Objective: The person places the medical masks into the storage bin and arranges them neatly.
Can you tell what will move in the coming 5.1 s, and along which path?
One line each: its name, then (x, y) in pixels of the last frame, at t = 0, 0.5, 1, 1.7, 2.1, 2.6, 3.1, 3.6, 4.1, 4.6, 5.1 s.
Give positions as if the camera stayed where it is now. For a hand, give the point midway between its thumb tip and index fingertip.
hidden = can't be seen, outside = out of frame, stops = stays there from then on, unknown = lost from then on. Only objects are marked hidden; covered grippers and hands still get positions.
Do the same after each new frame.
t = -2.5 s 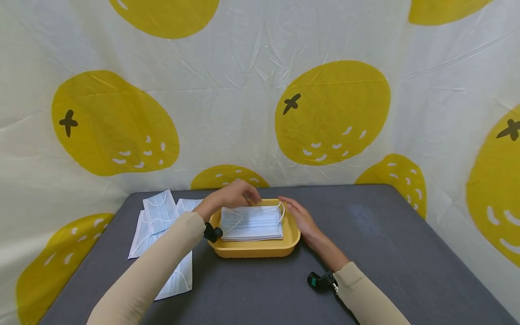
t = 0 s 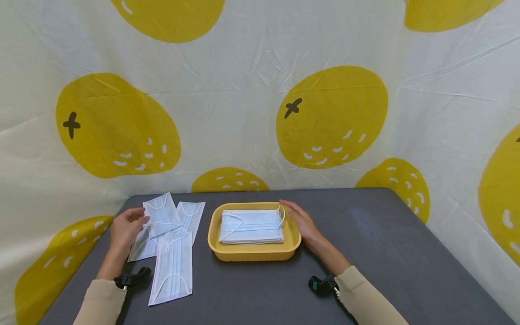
light blue medical mask: (162, 215) (162, 215) (163, 215) (163, 215) (163, 215) (159, 219) stops

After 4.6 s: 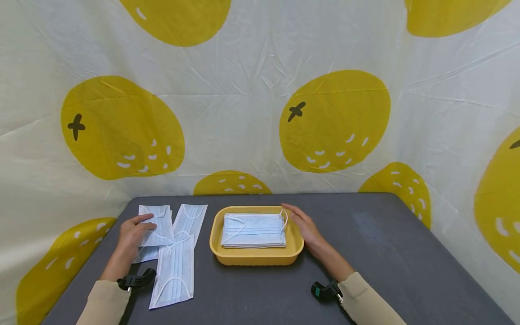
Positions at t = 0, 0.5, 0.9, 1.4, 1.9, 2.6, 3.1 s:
light blue medical mask: (156, 225) (157, 221) (159, 215) (164, 211) (167, 208) (176, 206) (184, 207)
left hand: (155, 222) (156, 217) (158, 210) (162, 206) (166, 202) (177, 200) (185, 201)

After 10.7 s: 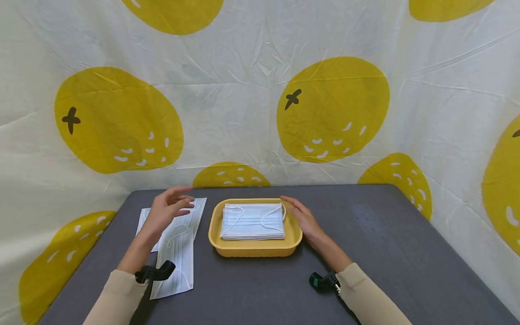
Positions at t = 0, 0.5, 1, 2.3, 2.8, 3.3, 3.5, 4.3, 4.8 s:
left hand: (194, 194) (161, 198) (147, 212) (142, 224) (141, 225) (142, 225) (144, 222) (150, 223) (152, 224)

